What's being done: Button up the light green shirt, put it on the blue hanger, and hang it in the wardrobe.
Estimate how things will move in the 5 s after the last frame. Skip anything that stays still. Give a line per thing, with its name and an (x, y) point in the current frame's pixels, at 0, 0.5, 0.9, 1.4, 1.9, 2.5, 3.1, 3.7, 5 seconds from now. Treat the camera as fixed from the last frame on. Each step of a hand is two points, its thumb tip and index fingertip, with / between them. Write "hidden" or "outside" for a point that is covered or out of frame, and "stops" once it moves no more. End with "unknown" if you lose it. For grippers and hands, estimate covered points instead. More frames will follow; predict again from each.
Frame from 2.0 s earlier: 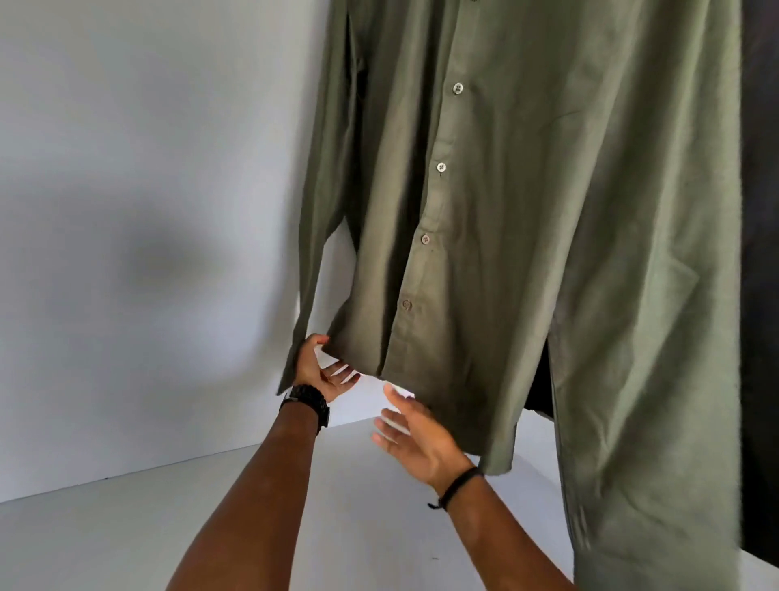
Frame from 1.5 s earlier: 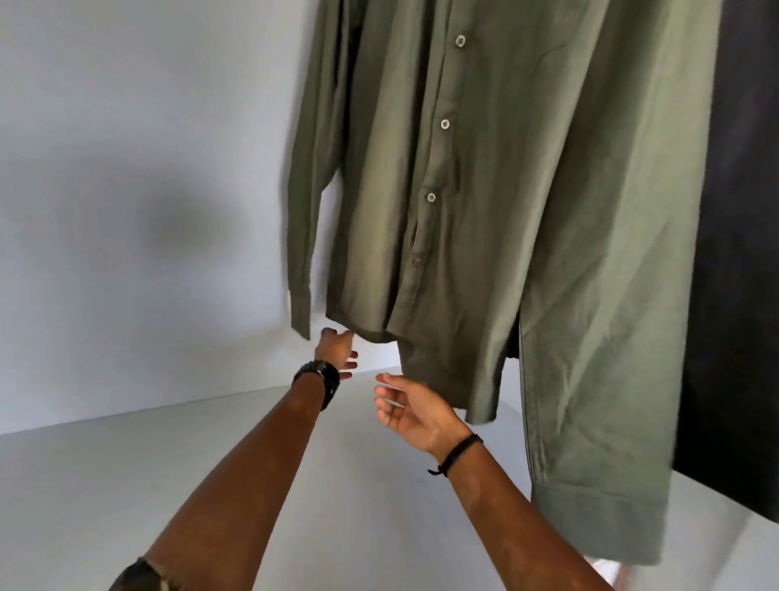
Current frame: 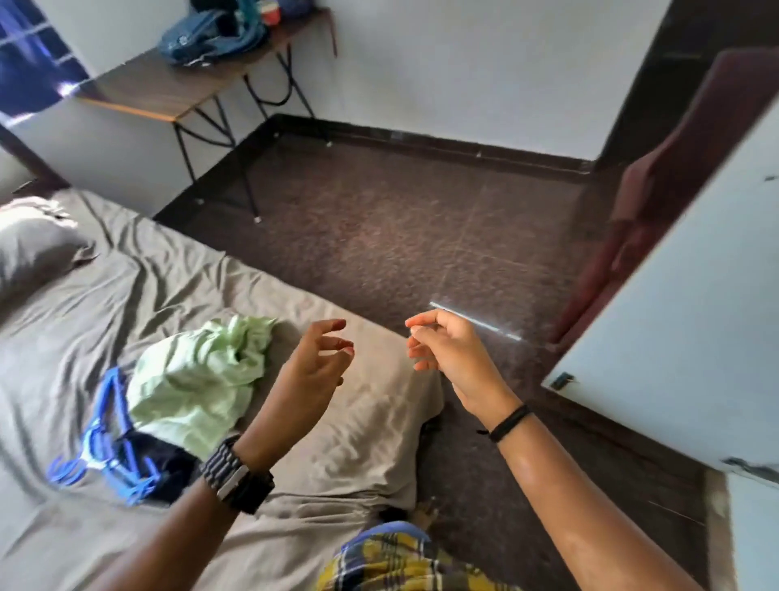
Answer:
light green shirt: (197, 380) (197, 380) (197, 380) (197, 380) (182, 393) (191, 385) (221, 363) (277, 385) (284, 379)
left hand: (346, 347)/(350, 323) (223, 374)/(211, 350) (213, 393)/(202, 371) (163, 410)/(151, 391) (107, 398)/(95, 387) (162, 358)/(161, 368) (230, 317)/(231, 300) (269, 350)/(278, 339) (311, 320)/(311, 325)
right hand: (416, 328)/(405, 329) (264, 345)/(255, 345) (245, 365)/(241, 360) (226, 361)/(221, 358) (215, 338)/(220, 336) (223, 345)/(215, 342) (288, 336)/(270, 333) (315, 375)/(318, 378) (309, 343)/(306, 342)

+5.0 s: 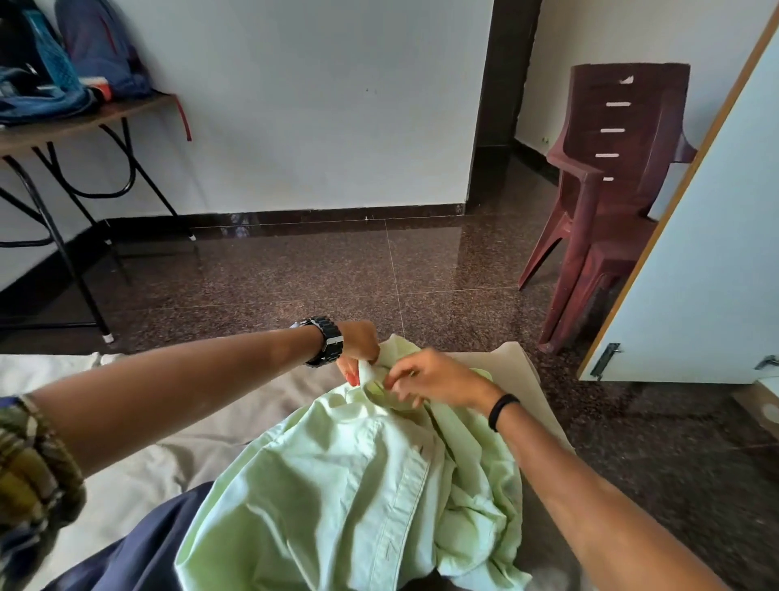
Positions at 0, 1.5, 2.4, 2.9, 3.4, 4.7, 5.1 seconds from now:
light green shirt: (365, 487) hidden hidden hidden hidden (318, 571) (321, 577)

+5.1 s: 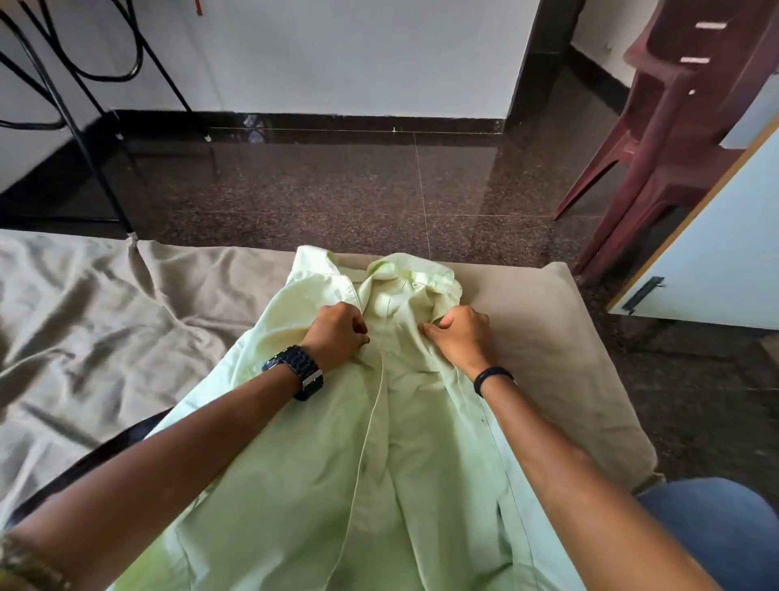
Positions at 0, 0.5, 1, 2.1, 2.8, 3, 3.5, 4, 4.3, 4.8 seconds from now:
light green shirt: (371, 451) (373, 449) (378, 446) (383, 429) (403, 331) (435, 235) outside outside hidden hidden
left hand: (362, 336)/(360, 331) (378, 333)/(365, 341) (366, 337)/(367, 335) (313, 260)/(315, 262) (251, 135)/(273, 122) outside unknown
right hand: (422, 324)/(444, 343) (440, 320)/(447, 329) (442, 302)/(443, 310) (423, 287)/(424, 288) (514, 106)/(503, 104) outside unknown

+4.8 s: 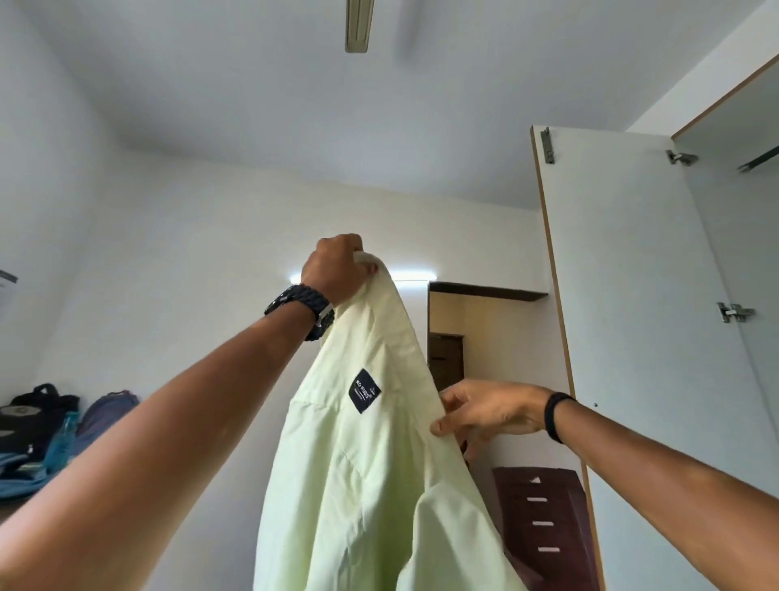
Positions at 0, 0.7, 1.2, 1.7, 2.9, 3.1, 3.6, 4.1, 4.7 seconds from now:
light green shirt: (371, 463) (418, 445) (431, 433) (415, 382) outside outside outside outside outside
left hand: (369, 267)/(364, 267) (341, 311)/(352, 320) (381, 289)/(370, 295) (365, 202)/(364, 192) outside outside outside outside outside
right hand: (434, 437)/(427, 426) (490, 294)/(475, 295) (496, 301)/(480, 301) (471, 206)/(478, 214) outside outside outside outside outside

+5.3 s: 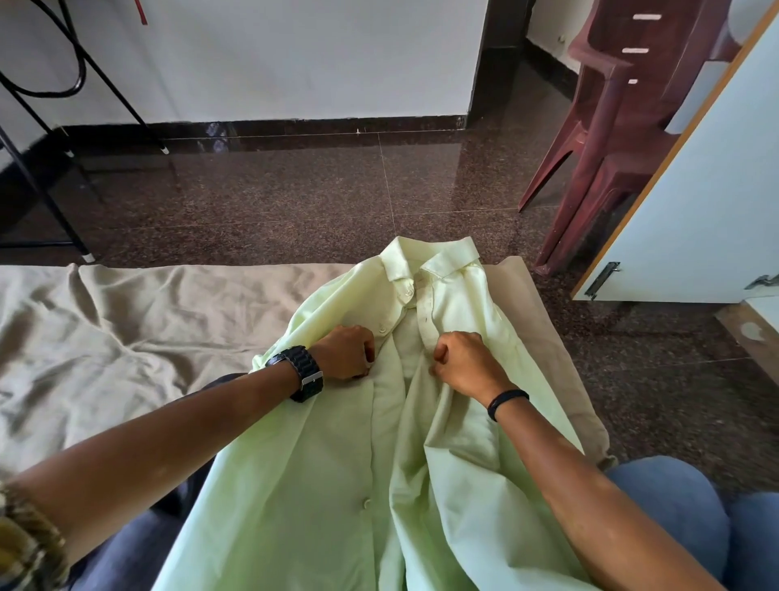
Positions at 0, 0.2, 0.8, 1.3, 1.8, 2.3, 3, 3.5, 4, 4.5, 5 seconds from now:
left hand: (361, 364)/(369, 358) (360, 367)/(368, 360) (384, 358)/(391, 353) (386, 364)/(390, 364) (386, 364)/(390, 361) (385, 364)/(394, 360) (393, 353)/(395, 343) (391, 349)/(390, 341) stops
right hand: (437, 365)/(436, 361) (445, 368)/(445, 360) (419, 363)/(416, 359) (411, 361)/(425, 362) (421, 359)/(429, 363) (410, 345)/(417, 350) (406, 354)/(408, 340) (408, 347)/(408, 337) (416, 344)/(415, 332) (408, 350)/(409, 338) (405, 352)/(408, 339)

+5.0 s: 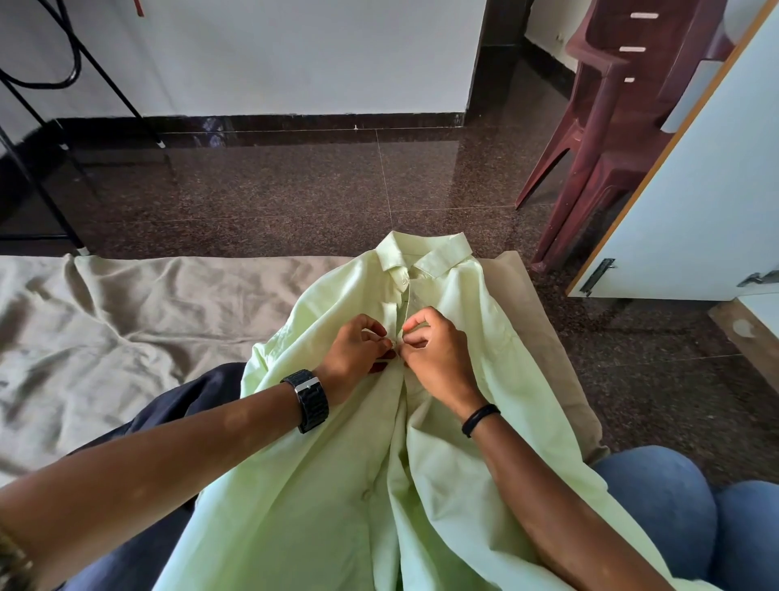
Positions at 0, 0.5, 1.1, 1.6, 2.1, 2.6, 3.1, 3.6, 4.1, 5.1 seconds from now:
light green shirt: (392, 433) (391, 434) (393, 434) (393, 434) (394, 435) (394, 439) (395, 452) (396, 458) (399, 458) (395, 476)
left hand: (386, 343)/(384, 336) (386, 347)/(382, 339) (382, 345)/(379, 336) (392, 342)/(378, 335) (391, 339)/(375, 333) (389, 358)/(388, 345) (385, 416)/(388, 409) (378, 417)/(377, 402) (382, 420)/(368, 408) (374, 496)/(365, 487)
right hand: (401, 343)/(404, 330) (409, 340)/(403, 324) (406, 340)/(409, 327) (401, 350)/(416, 336) (403, 344)/(419, 331) (415, 351)/(414, 336) (420, 414)/(417, 407) (421, 432)/(425, 417) (436, 409)/(432, 418) (392, 480)/(374, 429)

